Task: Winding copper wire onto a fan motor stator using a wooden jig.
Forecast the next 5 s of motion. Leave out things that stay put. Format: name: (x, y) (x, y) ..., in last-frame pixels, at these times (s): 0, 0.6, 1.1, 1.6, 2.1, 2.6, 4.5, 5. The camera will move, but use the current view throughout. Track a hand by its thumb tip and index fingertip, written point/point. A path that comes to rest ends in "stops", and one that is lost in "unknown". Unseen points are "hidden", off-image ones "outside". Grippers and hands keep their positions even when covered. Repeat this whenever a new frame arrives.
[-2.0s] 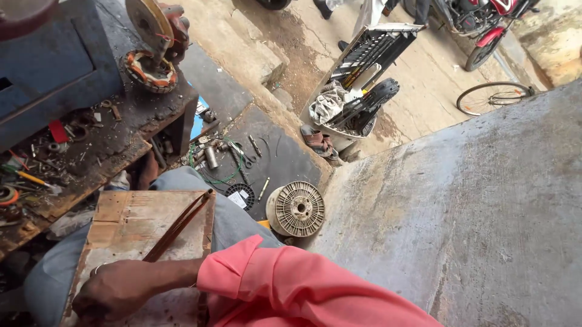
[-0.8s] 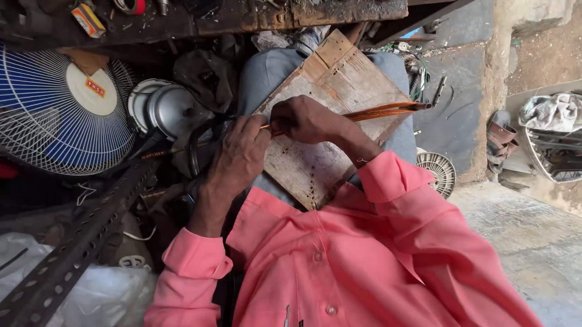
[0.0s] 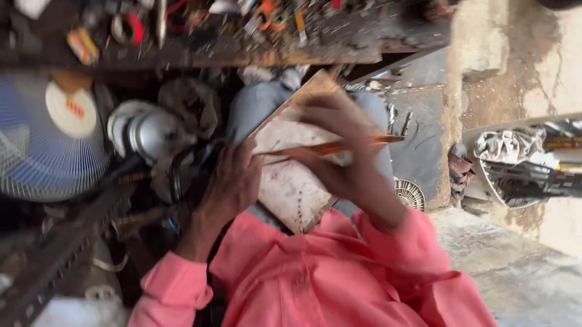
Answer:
white string: hidden hidden hidden (124, 308) (124, 308) outside hidden hidden
left hand: (258, 164)/(255, 163) (256, 162)/(253, 162) (257, 162)/(255, 160) (256, 167)/(257, 163) (268, 153)/(258, 131) (253, 166)/(254, 163) (267, 143)/(261, 146) (265, 147)/(261, 147)
right hand: (291, 159)/(311, 115) (319, 196)/(330, 167) (301, 181)/(309, 160) (270, 176)/(266, 160) (239, 213)/(230, 197) outside/(221, 313) unknown

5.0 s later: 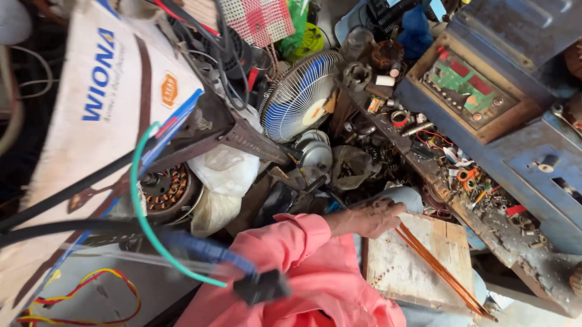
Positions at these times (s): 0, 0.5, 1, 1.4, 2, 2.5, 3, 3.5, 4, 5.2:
white string: hidden hidden (334, 278) (340, 277) (326, 281) (324, 277) (332, 275) (335, 280) (358, 286) (331, 275)
left hand: (393, 228)/(389, 225) (386, 226)/(386, 225) (387, 223)/(383, 221) (383, 227)/(386, 223) (385, 222)/(384, 220) (389, 238)/(381, 230) (395, 220)/(388, 218) (391, 224)/(388, 227) (397, 219)/(398, 217) (384, 230)/(381, 225)

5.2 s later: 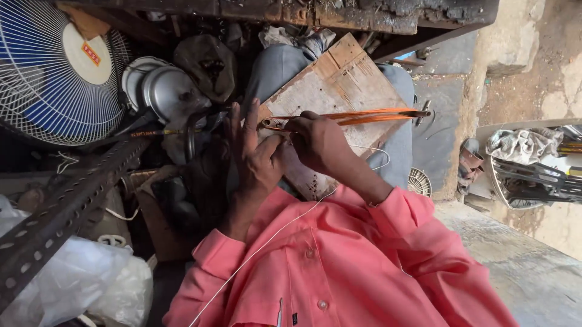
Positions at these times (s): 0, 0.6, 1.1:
left hand: (285, 140)/(279, 137) (286, 132)/(284, 129) (293, 128)/(294, 121)
right hand: (293, 138)/(288, 127) (293, 137)/(293, 128) (300, 133)/(301, 128)

